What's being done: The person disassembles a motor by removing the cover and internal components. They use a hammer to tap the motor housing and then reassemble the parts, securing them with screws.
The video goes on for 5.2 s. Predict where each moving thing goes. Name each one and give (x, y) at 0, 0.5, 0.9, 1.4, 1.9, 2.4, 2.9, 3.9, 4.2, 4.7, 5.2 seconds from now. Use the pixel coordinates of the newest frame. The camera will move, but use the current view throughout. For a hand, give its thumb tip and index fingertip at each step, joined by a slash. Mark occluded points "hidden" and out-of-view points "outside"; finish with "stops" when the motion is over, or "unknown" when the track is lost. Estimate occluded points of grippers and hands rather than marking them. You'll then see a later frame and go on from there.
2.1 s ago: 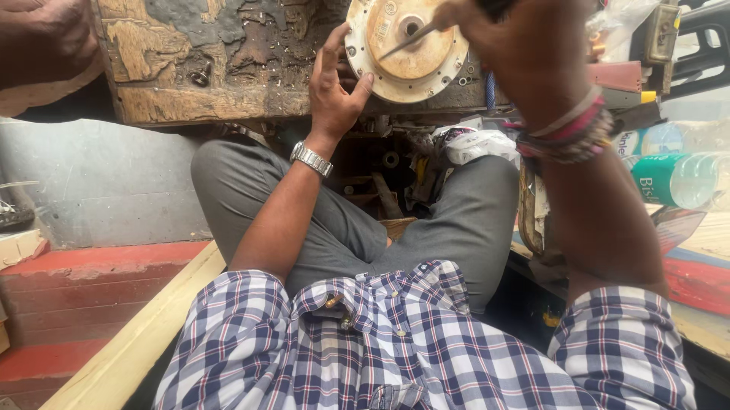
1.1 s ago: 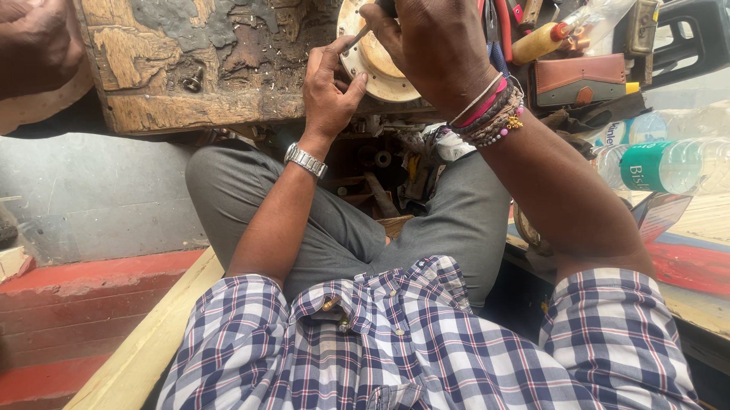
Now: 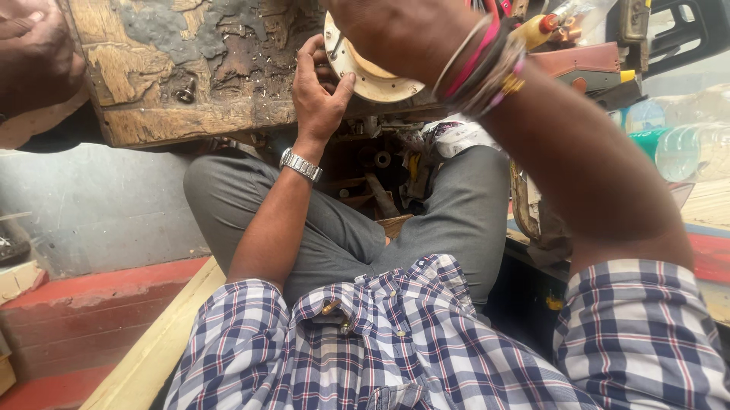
round cream motor cover with grey inside: (376, 59) (377, 61) (378, 68) (371, 87) (368, 86) (379, 52) (373, 49) (371, 51) (372, 45) (379, 44) (381, 42)
left hand: (352, 74)/(325, 40) (340, 74)/(321, 48) (345, 66)/(326, 62) (339, 66)/(322, 68) (328, 63)/(320, 65) (329, 60)/(319, 67) (323, 57)/(312, 64) (319, 54)/(312, 54) (327, 47)/(316, 53) (328, 46)/(318, 55) (327, 52)/(317, 59)

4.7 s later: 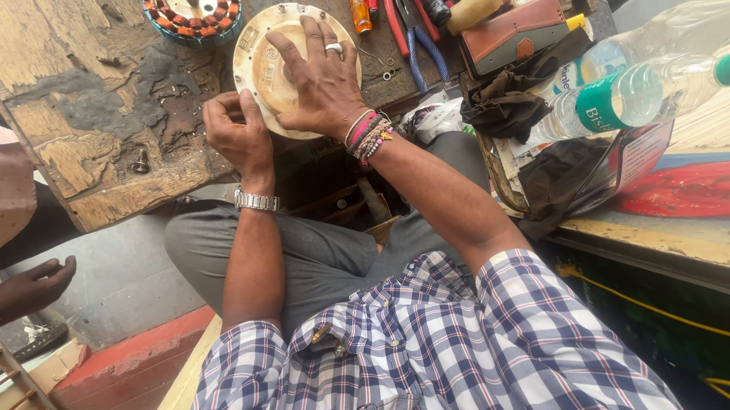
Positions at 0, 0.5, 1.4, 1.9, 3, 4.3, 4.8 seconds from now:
round cream motor cover with grey inside: (294, 71) (296, 67) (280, 79) (281, 78) (284, 77) (277, 74) (335, 22)
left hand: (246, 88)/(240, 99) (246, 95)/(240, 103) (243, 98)/(237, 106) (245, 96)/(236, 107) (242, 94)/(237, 107) (223, 98)/(223, 108) (218, 90)/(216, 101)

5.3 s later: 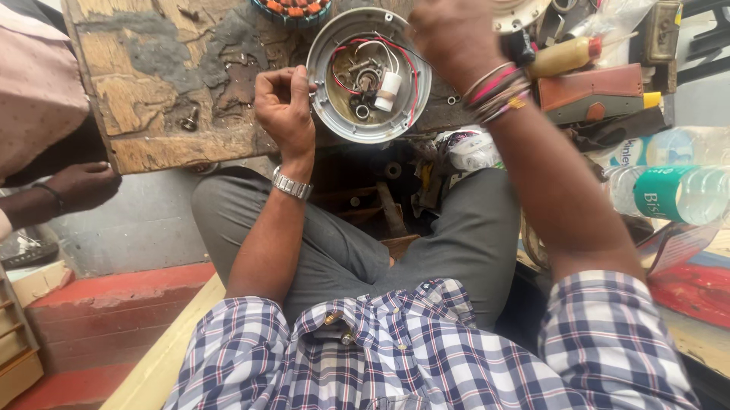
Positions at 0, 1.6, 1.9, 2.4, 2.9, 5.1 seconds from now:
left hand: (301, 69)/(294, 79) (304, 69)/(299, 70) (301, 73)/(297, 65) (312, 71)/(305, 65) (315, 71)/(310, 62) (315, 71)/(313, 61)
right hand: (417, 33)/(428, 27) (388, 71)/(369, 60) (389, 67)/(384, 58) unknown

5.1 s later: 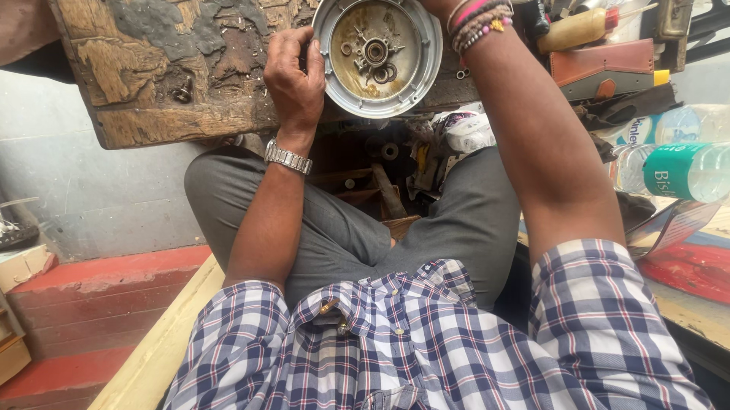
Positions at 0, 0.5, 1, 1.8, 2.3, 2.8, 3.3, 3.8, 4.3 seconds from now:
thin dark washer ring: (380, 75) (380, 75) (380, 75) (380, 75) (380, 75) (380, 75) (377, 64) (373, 52) hidden

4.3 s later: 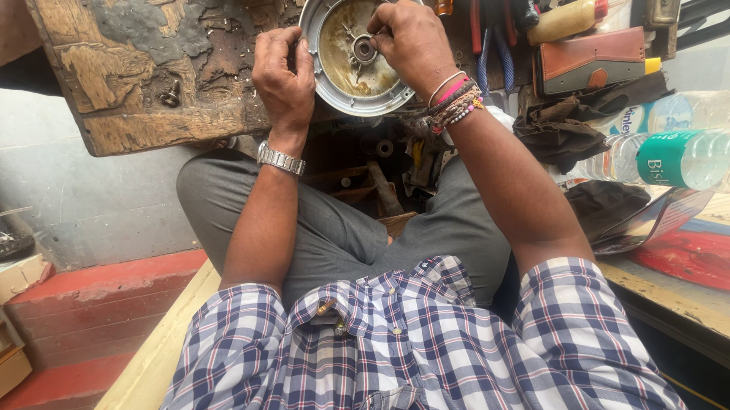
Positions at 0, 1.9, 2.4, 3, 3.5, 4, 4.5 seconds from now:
round cream motor cover with grey inside: hidden hidden hidden (535, 6) (497, 97) (488, 120) (484, 125)
left hand: (301, 41)/(300, 31) (265, 44)/(264, 31) (269, 43)/(268, 31) (241, 10)/(223, 4) outside unknown

